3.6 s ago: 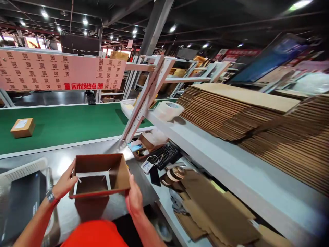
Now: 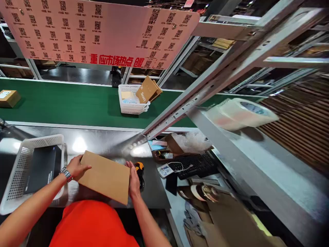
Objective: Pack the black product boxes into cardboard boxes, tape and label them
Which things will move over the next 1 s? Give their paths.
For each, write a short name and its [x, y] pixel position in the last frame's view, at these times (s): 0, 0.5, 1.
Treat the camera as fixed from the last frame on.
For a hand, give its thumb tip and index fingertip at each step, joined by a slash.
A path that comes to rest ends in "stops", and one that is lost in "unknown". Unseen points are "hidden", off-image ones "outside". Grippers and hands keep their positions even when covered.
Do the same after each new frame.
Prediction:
yellow tape dispenser: [140, 174] [131, 172] [119, 170]
left hand: [91, 166]/[89, 160] [99, 161]/[98, 154] unknown

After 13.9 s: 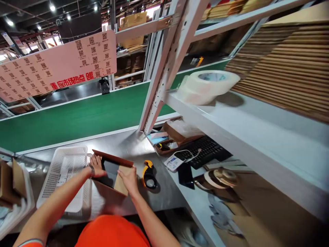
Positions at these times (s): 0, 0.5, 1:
left hand: [104, 172]/[98, 156] [103, 178]/[99, 170] [104, 167]/[89, 150]

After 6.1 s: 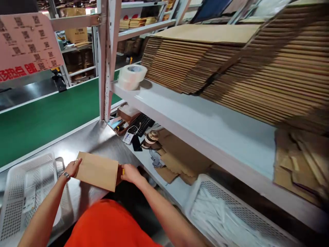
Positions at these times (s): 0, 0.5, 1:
brown cardboard box: [97, 172] [95, 167] [93, 162]
yellow tape dispenser: [122, 172] [120, 176] [116, 181]

